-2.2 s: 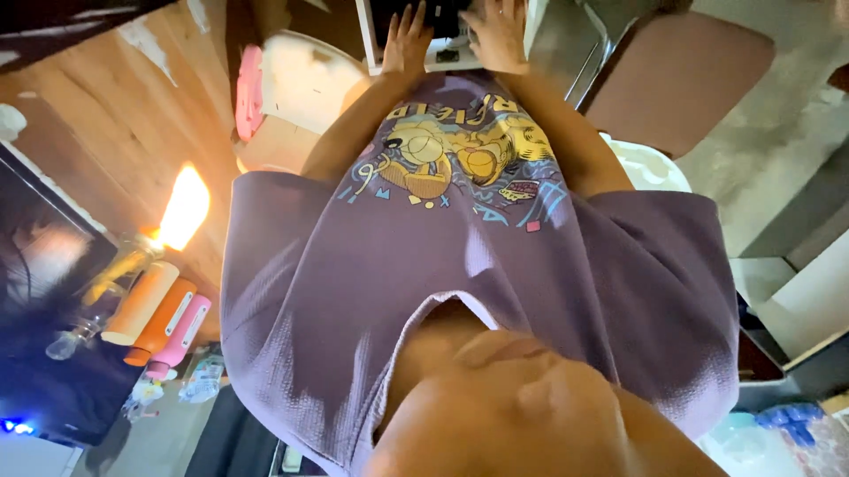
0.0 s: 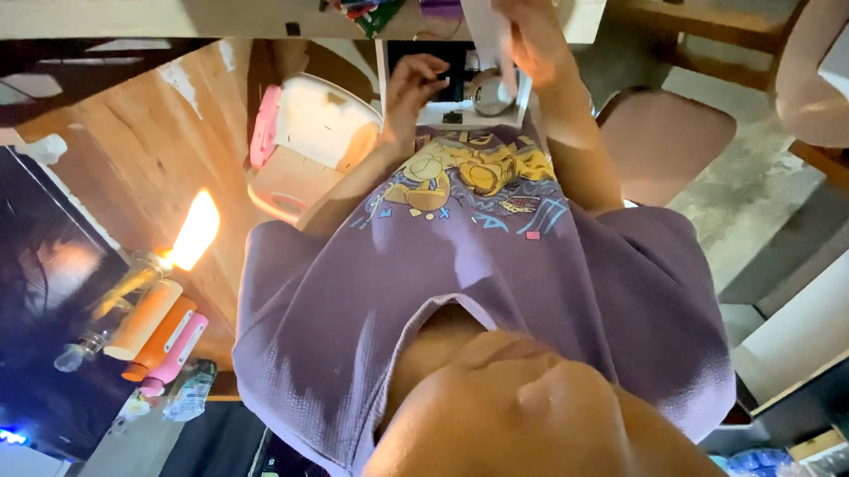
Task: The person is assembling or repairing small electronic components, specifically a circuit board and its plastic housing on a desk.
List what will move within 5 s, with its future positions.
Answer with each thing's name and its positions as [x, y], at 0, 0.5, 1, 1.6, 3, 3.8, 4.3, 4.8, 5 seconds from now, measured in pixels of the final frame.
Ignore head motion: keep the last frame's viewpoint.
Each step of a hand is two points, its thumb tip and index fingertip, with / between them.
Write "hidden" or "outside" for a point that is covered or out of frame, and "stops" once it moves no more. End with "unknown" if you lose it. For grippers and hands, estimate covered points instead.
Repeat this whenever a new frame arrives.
clear plastic bag: hidden [479, 84] [464, 80] [464, 54] [446, 58] [451, 66] [453, 63] [452, 61] hidden
left hand: [428, 87]/[435, 75] [457, 77]/[456, 77] [457, 84]/[450, 67] [455, 68]/[448, 42] [431, 76]/[419, 40] [435, 64]/[429, 34] [432, 65]/[427, 32] [425, 99]/[426, 62] [423, 90]/[421, 58]

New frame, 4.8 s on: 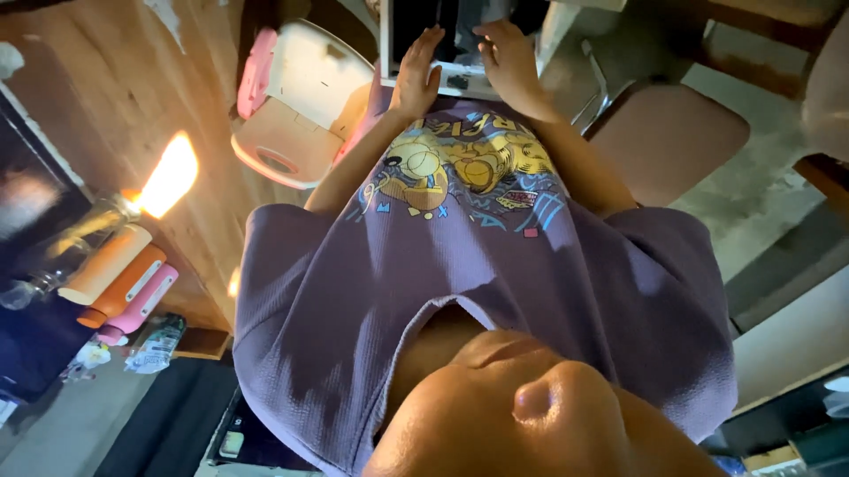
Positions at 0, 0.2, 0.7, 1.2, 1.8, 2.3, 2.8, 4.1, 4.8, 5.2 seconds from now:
silver bagged device with black cable: hidden hidden hidden [537, 80] [595, 117] hidden [491, 69] [411, 35] [423, 22] [452, 74]
left hand: [437, 68]/[441, 27] [436, 59]/[437, 23] [414, 16]/outside [433, 4]/outside outside [455, 56]/outside [438, 41]/[434, 23] [416, 56]/[399, 9] [411, 58]/[426, 32] outside
right hand: [481, 42]/[476, 28] [472, 41]/[467, 26] [480, 6]/outside outside [494, 11]/[506, 5] [498, 60]/[515, 32] [480, 55]/[483, 46] [434, 22]/[436, 32] [461, 46]/[453, 26] outside/[481, 19]

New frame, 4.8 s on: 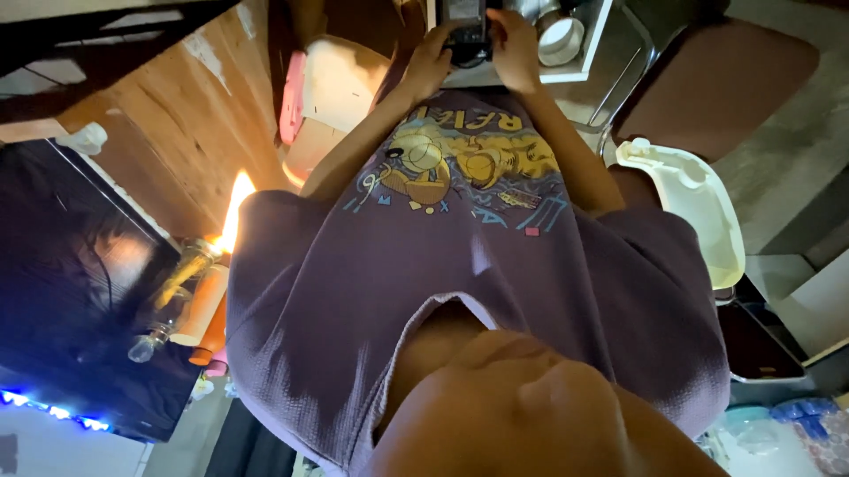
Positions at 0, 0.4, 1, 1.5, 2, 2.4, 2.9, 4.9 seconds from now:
silver bagged device with black cable: [466, 24] [513, 92] stops
white box with blue print: hidden hidden [464, 21] [478, 1] [507, 47] [488, 37] [493, 25] hidden
left hand: [448, 50]/[460, 20] outside outside outside [468, 68]/[465, 31] [430, 35]/[404, 5] [414, 37]/[406, 1] unknown
right hand: [500, 28]/[489, 8] outside outside outside [520, 66]/[540, 38] [507, 37]/[520, 9] [517, 24]/outside [510, 1]/[512, 7]

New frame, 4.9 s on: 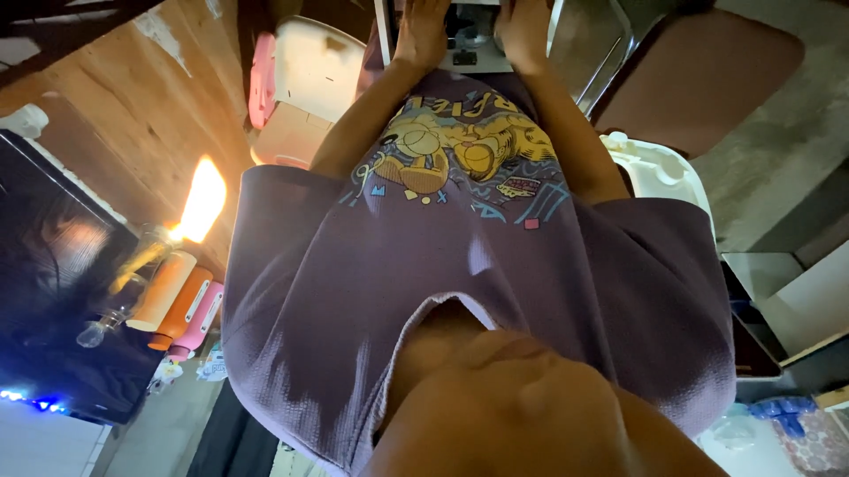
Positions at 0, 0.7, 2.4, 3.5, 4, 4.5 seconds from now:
right hand: outside [505, 0]/[503, 11] [532, 6]/[540, 2] [464, 15]/outside outside outside

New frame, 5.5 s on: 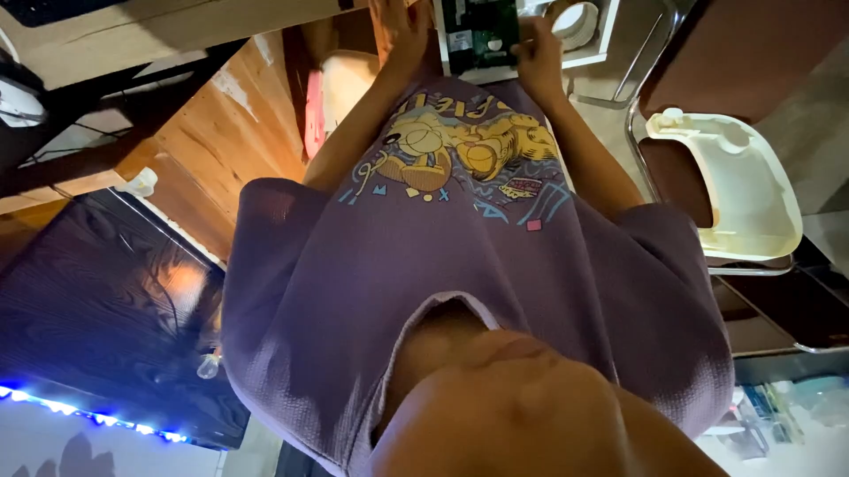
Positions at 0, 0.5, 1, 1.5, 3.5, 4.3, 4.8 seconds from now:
green circuit board: [488, 33] [473, 28] [469, 21] [470, 23] [459, 21] stops
narrow white plastic piece: hidden hidden hidden hidden hidden [507, 19] [483, 11]
left hand: outside [442, 34]/[454, 16] [443, 40]/[455, 12] [446, 45]/[454, 12] [441, 6]/outside [469, 31]/[464, 1] [464, 26]/outside
right hand: [517, 44]/[517, 25] [504, 24]/[505, 10] [490, 22]/outside [496, 14]/[508, 14] outside [513, 10]/[519, 11] outside

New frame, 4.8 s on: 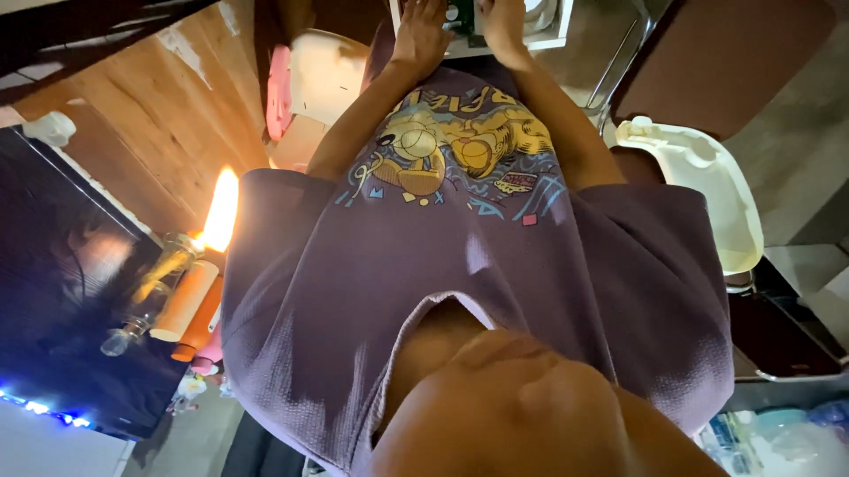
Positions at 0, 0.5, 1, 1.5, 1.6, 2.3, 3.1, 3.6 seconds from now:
small red component: hidden hidden hidden hidden hidden [520, 17] [488, 13] [474, 16]
left hand: [453, 31]/outside [455, 35]/outside [427, 13]/outside outside outside [459, 57]/[472, 13] [459, 32]/outside [451, 39]/outside
right hand: outside/[486, 4] [487, 6]/[491, 11] outside outside outside [518, 15]/[525, 1] [486, 8]/[493, 5] [476, 2]/[478, 4]

